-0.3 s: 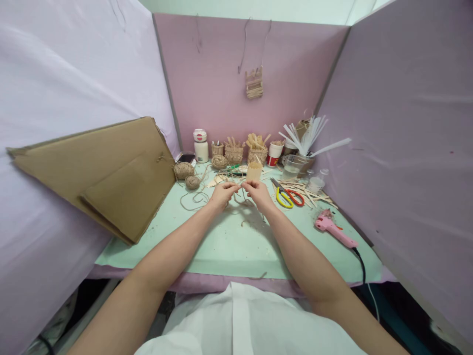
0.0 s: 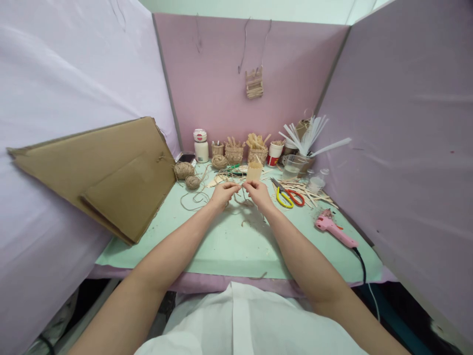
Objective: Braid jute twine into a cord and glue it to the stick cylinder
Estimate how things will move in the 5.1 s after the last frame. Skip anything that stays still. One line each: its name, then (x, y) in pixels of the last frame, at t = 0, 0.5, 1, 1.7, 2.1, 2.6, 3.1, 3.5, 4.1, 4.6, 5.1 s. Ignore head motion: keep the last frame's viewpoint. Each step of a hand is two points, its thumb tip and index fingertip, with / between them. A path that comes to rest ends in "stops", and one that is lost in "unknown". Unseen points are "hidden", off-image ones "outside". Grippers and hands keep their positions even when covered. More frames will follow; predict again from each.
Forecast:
left hand: (242, 187)/(240, 188) (242, 185)/(239, 187) (240, 186)/(238, 187) (240, 186)/(239, 189) (244, 187)/(242, 192) (244, 187)/(242, 190) (228, 173)/(228, 174) (184, 156)/(184, 157) (233, 179)/(231, 177) (244, 188)/(237, 186) (244, 190)/(242, 189)
right hand: (244, 183)/(242, 186) (244, 184)/(241, 187) (246, 180)/(244, 182) (243, 186)/(240, 186) (254, 182)/(254, 184) (253, 178)/(251, 179) (243, 182)/(243, 183) (255, 186)/(257, 185) (253, 188)/(248, 187) (243, 187)/(240, 182) (244, 186)/(241, 184)

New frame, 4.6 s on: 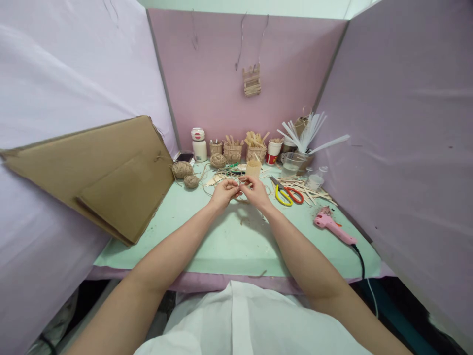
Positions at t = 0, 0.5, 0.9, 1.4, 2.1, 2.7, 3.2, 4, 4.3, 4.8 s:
left hand: (243, 187)/(236, 185) (243, 188)/(240, 187) (242, 189)/(241, 187) (242, 188)/(237, 186) (239, 186)/(234, 184) (238, 184)/(236, 182) (232, 178)/(230, 177) (241, 185)/(239, 184) (243, 187)/(240, 189) (243, 189)/(240, 193)
right hand: (242, 186)/(239, 181) (243, 185)/(239, 183) (244, 180)/(244, 183) (244, 182)/(237, 175) (243, 183)/(241, 188) (243, 180)/(241, 180) (247, 183)/(246, 189) (242, 183)/(242, 185) stops

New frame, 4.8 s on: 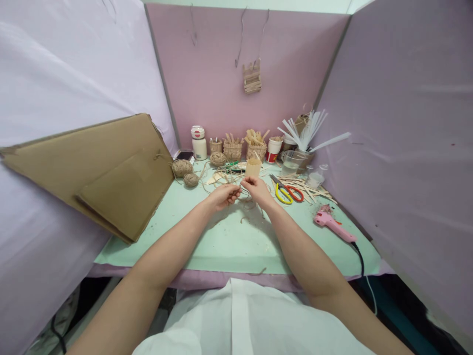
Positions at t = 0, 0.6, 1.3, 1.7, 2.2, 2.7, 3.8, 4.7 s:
left hand: (243, 188)/(240, 192) (240, 185)/(241, 185) (239, 187)/(242, 188) (243, 186)/(242, 188) (242, 184)/(241, 188) (237, 177)/(245, 187) (241, 185)/(239, 186) (238, 182)/(236, 183)

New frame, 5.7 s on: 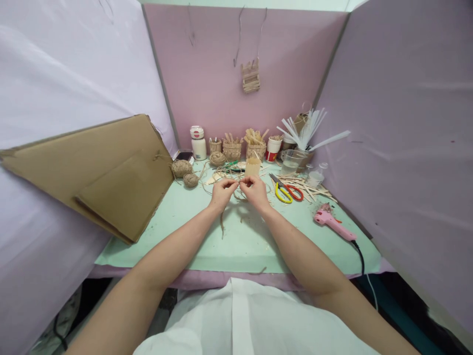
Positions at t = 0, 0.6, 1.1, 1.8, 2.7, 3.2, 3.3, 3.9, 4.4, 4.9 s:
right hand: (242, 182)/(240, 182) (239, 181)/(239, 182) (239, 179)/(242, 181) (241, 178)/(244, 180) (241, 178)/(241, 180) (244, 175)/(248, 180) (247, 173)/(252, 179) (245, 173)/(245, 178) (240, 183)/(241, 187) (241, 182)/(239, 184)

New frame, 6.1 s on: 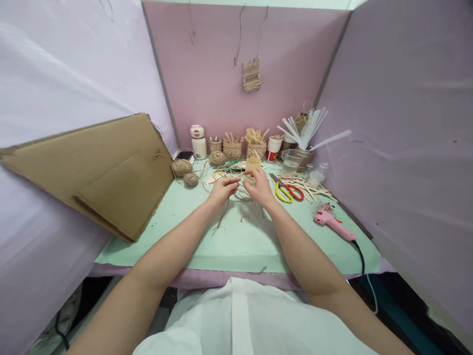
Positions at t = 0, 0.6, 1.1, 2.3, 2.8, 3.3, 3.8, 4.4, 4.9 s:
left hand: (240, 184)/(240, 179) (243, 186)/(240, 188) (242, 185)/(242, 187) (239, 186)/(241, 188) (238, 185)/(238, 187) (238, 183)/(238, 185) (234, 179)/(232, 181) (231, 177)/(231, 178) (237, 180)/(236, 182)
right hand: (245, 181)/(243, 174) (242, 180)/(242, 183) (243, 182)/(242, 184) (242, 182)/(241, 185) (241, 182)/(241, 187) (240, 183)/(240, 187) (244, 179)/(241, 180) (251, 173)/(250, 168) (242, 178)/(239, 179)

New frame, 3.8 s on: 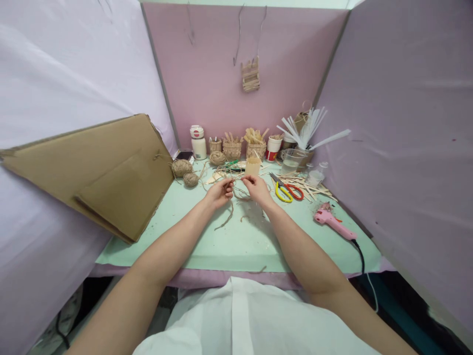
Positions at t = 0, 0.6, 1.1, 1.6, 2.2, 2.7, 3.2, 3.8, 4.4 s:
right hand: (244, 179)/(240, 180) (251, 173)/(249, 168) (241, 178)/(238, 179) (241, 179)/(240, 182) (244, 176)/(245, 174) (240, 179)/(239, 181) stops

